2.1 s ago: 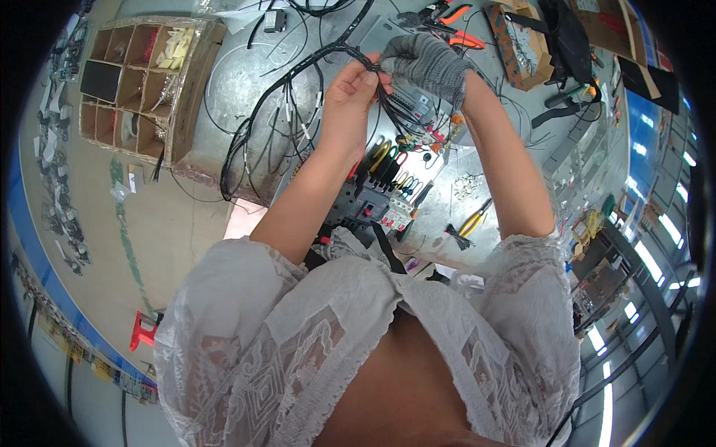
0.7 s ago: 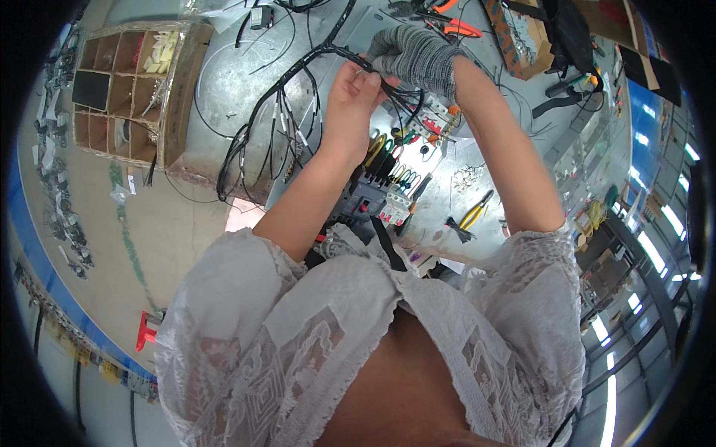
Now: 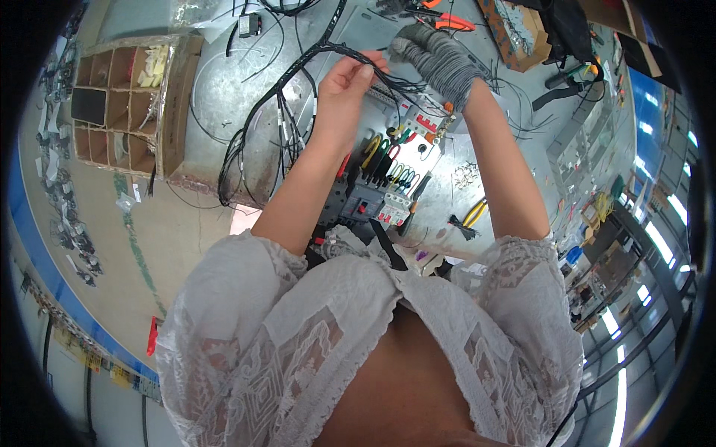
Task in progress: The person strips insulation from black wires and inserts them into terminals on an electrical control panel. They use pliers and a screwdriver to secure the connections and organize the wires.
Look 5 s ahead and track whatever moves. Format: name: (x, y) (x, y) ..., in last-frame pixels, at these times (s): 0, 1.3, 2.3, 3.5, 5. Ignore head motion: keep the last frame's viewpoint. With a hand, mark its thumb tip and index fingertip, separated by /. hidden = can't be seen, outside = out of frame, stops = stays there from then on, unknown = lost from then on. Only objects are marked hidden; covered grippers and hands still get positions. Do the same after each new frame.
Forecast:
black wire harness with white labels: (326, 46) (359, 20) (336, 54) (342, 48) (332, 52)
left hand: (370, 68)/(379, 55) (359, 18)/(361, 18) (321, 70)/(319, 69) (348, 41)/(332, 42) (318, 56)/(316, 49)
right hand: (394, 48)/(392, 42) (411, 32)/(410, 23) (381, 56)/(382, 47) (384, 62)/(377, 44) (380, 77)/(369, 58)

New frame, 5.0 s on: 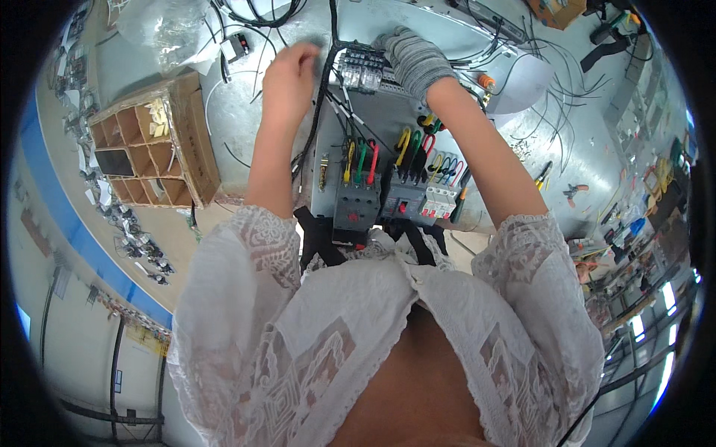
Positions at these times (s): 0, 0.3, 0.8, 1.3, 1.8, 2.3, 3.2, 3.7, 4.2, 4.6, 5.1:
left hand: (317, 58)/(313, 50) (345, 42)/(331, 44) (316, 90)/(314, 81) (330, 100)/(326, 87) (330, 75)/(338, 61) (331, 65)/(329, 61) (331, 70)/(328, 61) (330, 108)/(322, 104) (330, 94)/(323, 95) (326, 85)/(319, 84) (325, 69)/(324, 66)

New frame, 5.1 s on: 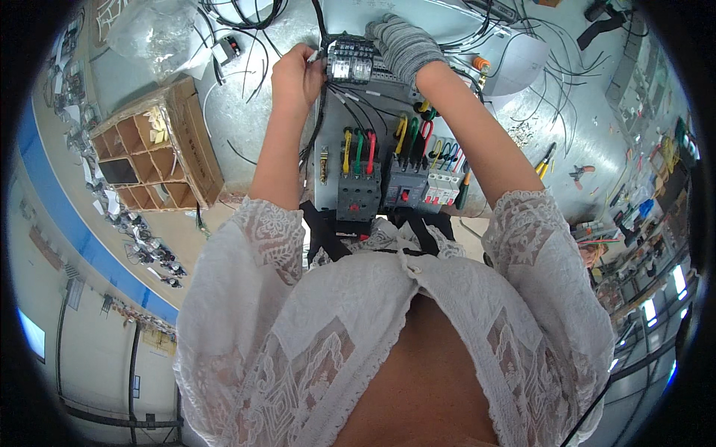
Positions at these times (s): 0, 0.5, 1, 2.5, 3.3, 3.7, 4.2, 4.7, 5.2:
black wire harness with white labels: (326, 41) (324, 40) (323, 41) (326, 41) (349, 40) (354, 33) (332, 34) (343, 2) (359, 7)
left hand: (316, 64)/(315, 62) (322, 58)/(316, 62) (323, 60)/(317, 63) (333, 51)/(321, 52) (374, 25)/(378, 16) (369, 22)/(371, 13) (364, 14)/(367, 6) outside outside
right hand: (384, 39)/(373, 30) (379, 41)/(370, 30) (380, 42)/(370, 34) (385, 34)/(384, 25) (434, 68)/(435, 49) (402, 46)/(411, 25) (382, 25)/(383, 19) (413, 115)/(409, 97) outside

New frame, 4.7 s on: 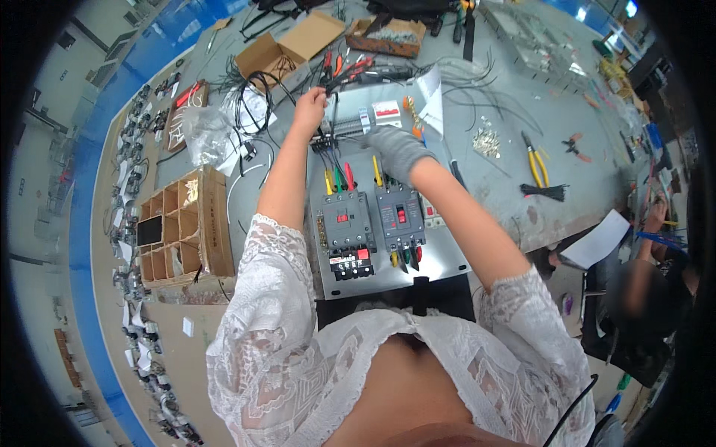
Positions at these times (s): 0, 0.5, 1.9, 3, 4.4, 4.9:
left hand: (323, 94)/(324, 91) (323, 101)/(324, 100) (344, 54)/(343, 49) (340, 49)/(337, 45) (342, 62)/(340, 66) (335, 62)/(337, 60)
right hand: (372, 141)/(364, 132) (329, 101)/(333, 104) (331, 94)/(334, 91) stops

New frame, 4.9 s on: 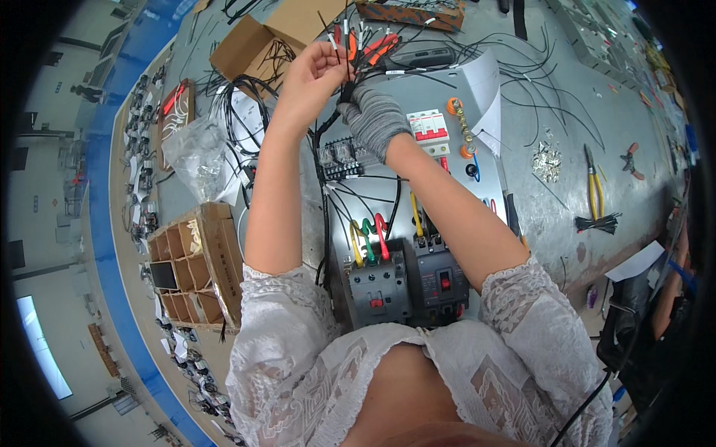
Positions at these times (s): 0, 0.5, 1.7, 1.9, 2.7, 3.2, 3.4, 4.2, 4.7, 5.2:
left hand: (345, 62)/(348, 56) (353, 53)/(350, 57) (321, 52)/(301, 35) (321, 54)/(303, 36) (328, 60)/(300, 49) (318, 71)/(314, 63) (326, 62)/(326, 51) (318, 46)/(322, 40) (302, 56)/(291, 49) (330, 61)/(331, 62)
right hand: (344, 106)/(351, 100) (344, 108)/(350, 100) (337, 100)/(341, 93) (343, 97)/(344, 91) (344, 97)/(347, 93) (343, 99)/(347, 95) (344, 100)/(349, 98) (344, 100)/(350, 95) (349, 93)/(351, 99) (345, 98)/(344, 101)

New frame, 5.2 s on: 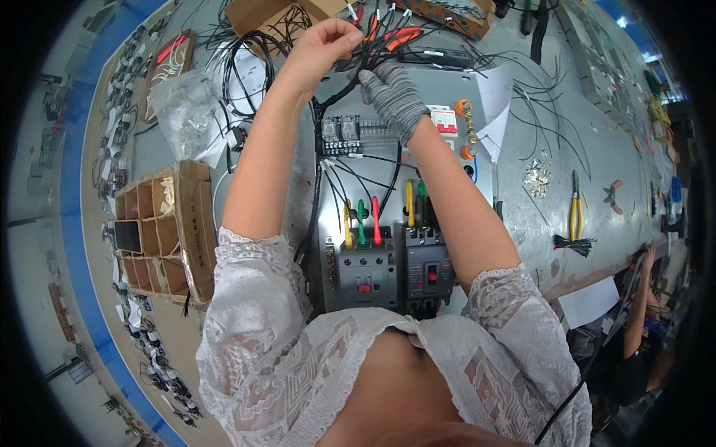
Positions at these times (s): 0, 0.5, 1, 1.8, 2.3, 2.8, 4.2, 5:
left hand: (359, 35)/(358, 36) (352, 36)/(351, 40) (344, 42)/(317, 27) (320, 17)/(335, 19) (325, 20)/(340, 26) (340, 27)/(353, 38) (345, 64)/(346, 73) (352, 66)/(351, 71)
right hand: (360, 75)/(357, 79) (358, 68)/(357, 63) (358, 68)/(357, 70) stops

